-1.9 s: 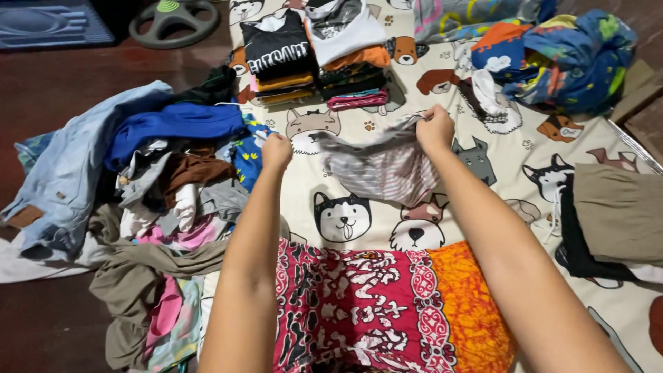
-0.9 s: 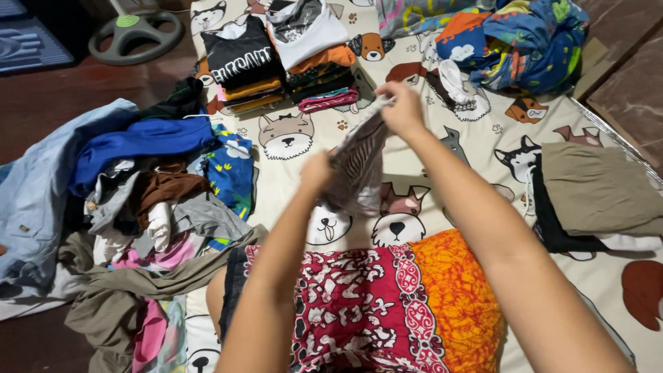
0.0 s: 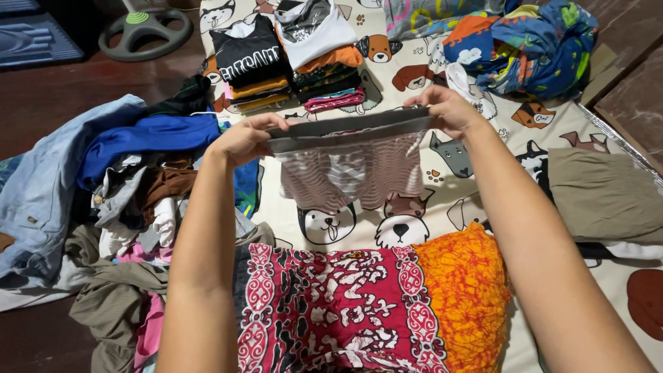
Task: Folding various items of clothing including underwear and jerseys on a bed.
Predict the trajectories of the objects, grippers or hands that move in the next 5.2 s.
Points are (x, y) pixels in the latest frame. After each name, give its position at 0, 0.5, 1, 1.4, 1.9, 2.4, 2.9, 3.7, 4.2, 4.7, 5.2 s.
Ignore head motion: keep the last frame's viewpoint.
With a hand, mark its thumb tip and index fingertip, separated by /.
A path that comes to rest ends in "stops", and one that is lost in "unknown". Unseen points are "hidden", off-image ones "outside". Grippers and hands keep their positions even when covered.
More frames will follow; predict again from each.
striped boxer briefs with gray waistband: (350, 166) (353, 189) (358, 188) (354, 161) (368, 171) (360, 169) (356, 171) (354, 199) (351, 174) (351, 170) (350, 157)
left hand: (273, 142)/(280, 128) (292, 150)/(293, 158) (367, 162)/(358, 124) (329, 110)/(325, 109) (316, 118)/(313, 118) (332, 197)/(331, 178) (319, 209)/(321, 209) (320, 146)/(312, 144) (304, 182)/(324, 157) (307, 209)/(333, 196) (306, 151)/(313, 163)
right hand: (421, 111)/(424, 103) (417, 139)/(420, 144) (373, 149)/(365, 129) (411, 148)/(413, 145) (405, 107)/(409, 99) (390, 162)/(398, 148) (402, 209)/(404, 206) (366, 143)/(370, 139) (378, 154)/(372, 131) (394, 193)/(379, 183) (384, 148)/(389, 157)

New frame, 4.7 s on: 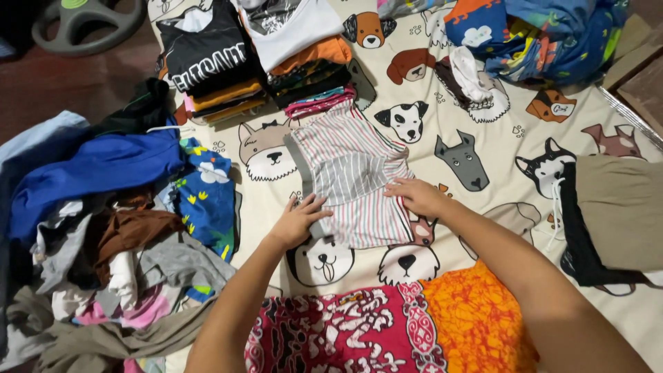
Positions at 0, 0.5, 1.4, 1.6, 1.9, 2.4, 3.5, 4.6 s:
striped boxer briefs with gray waistband: (350, 178) (348, 157) (346, 192) (345, 189) (335, 183) (330, 177) (327, 180) (346, 178)
left hand: (302, 229)/(331, 211) (295, 159)/(305, 173) (300, 201)/(297, 184) (296, 206)/(298, 179) (311, 192)/(316, 170) (333, 201)/(315, 170) (350, 219)/(346, 195) (330, 187)/(308, 165)
right hand: (403, 202)/(385, 191) (386, 144)/(392, 154) (376, 175)/(379, 171) (371, 143)/(374, 138) (341, 165)/(336, 148) (338, 165)/(345, 141) (374, 180)/(373, 170) (357, 199)/(361, 170)

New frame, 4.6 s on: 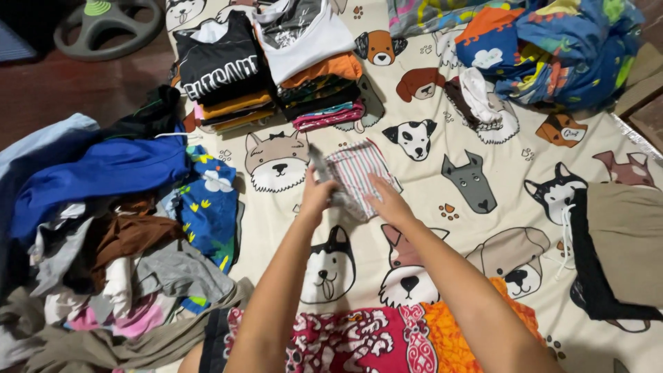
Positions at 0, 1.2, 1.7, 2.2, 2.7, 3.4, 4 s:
striped boxer briefs with gray waistband: (354, 178) (366, 170) (387, 183) (494, 102) (476, 84) (496, 76) (496, 76)
left hand: (338, 187)/(318, 166) (374, 195)/(350, 166) (370, 191)/(362, 172) (465, 114)/(460, 81) (463, 118)/(465, 98) (384, 159)/(373, 131) (200, 194)/(166, 164)
right hand: (363, 201)/(369, 173) (374, 180)/(385, 158) (401, 180)/(401, 183) (510, 115)/(511, 106) (467, 115)/(479, 99) (382, 144)/(391, 112) (201, 193)/(192, 150)

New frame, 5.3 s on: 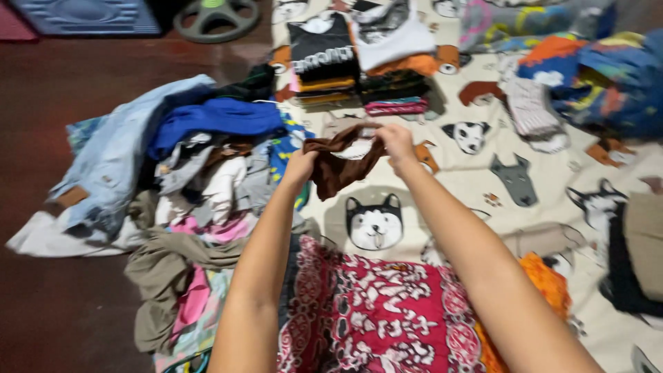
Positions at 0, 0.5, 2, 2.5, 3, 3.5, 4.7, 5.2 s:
brown underwear: (342, 164) (397, 165) (376, 166) (388, 179) (389, 174) (401, 175) (387, 179) (385, 183)
left hand: (314, 150)/(321, 151) (389, 162)/(384, 150) (341, 143)/(345, 139) (348, 169)/(343, 157) (356, 177)/(346, 164) (359, 174)/(377, 159) (355, 186)/(347, 187) (344, 193)/(343, 198)
right hand: (379, 129)/(380, 134) (403, 153)/(401, 147) (428, 137)/(421, 142) (423, 133)/(418, 135) (428, 124)/(417, 130) (467, 125)/(466, 123) (413, 221)/(423, 212) (425, 196)/(429, 191)

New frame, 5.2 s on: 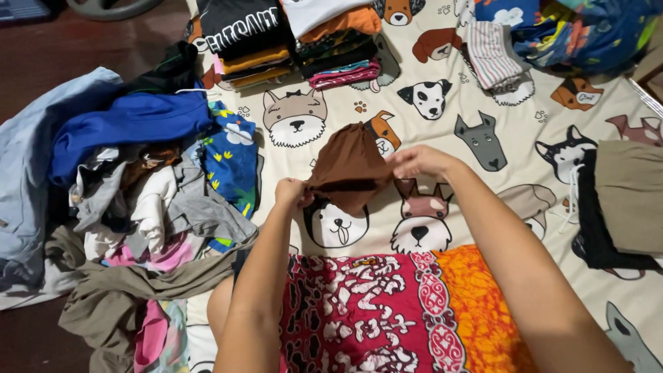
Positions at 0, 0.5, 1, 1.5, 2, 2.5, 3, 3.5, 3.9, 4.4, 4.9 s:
brown underwear: (350, 168) (347, 168) (334, 159) (339, 155) (346, 149) (341, 150) (345, 156) (356, 157) (360, 145) (338, 155) (283, 114)
left hand: (307, 181)/(307, 187) (292, 179)/(287, 191) (311, 183)/(301, 186) (315, 174)/(303, 174) (348, 175)/(351, 163) (337, 172)/(342, 166) (330, 155)/(327, 145) (351, 175)/(335, 155) (346, 138)/(347, 139) (320, 142)/(313, 138) (265, 116)/(257, 113)
right hand: (397, 177)/(401, 170) (358, 132)/(364, 121) (345, 165)/(347, 139) (366, 154)/(362, 144) (370, 145)/(366, 143) (356, 182)/(352, 156) (352, 148)/(361, 146) (354, 157)/(364, 158) (368, 145)/(365, 138) (346, 152)/(348, 141) (294, 104)/(297, 97)

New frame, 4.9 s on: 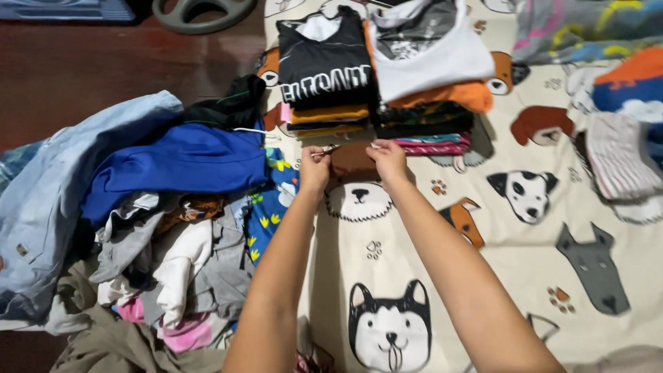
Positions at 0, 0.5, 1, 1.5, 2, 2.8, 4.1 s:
brown underwear: (352, 162) (354, 156) (355, 133) stops
royal blue jersey shorts: (176, 164) (176, 164) (176, 164) (176, 164) (197, 129) (369, 215) (455, 253)
left hand: (330, 157)/(322, 151) (358, 177)/(339, 153) (321, 218)/(304, 186) (223, 191)/(195, 163) (196, 155)/(198, 151) (349, 212)/(342, 160) (341, 195)/(342, 168)
right hand: (366, 149)/(371, 141) (357, 175)/(376, 149) (323, 203)/(330, 173) (239, 208)/(235, 170) (252, 190)/(251, 155) (474, 142)/(442, 130) (549, 189)/(558, 175)

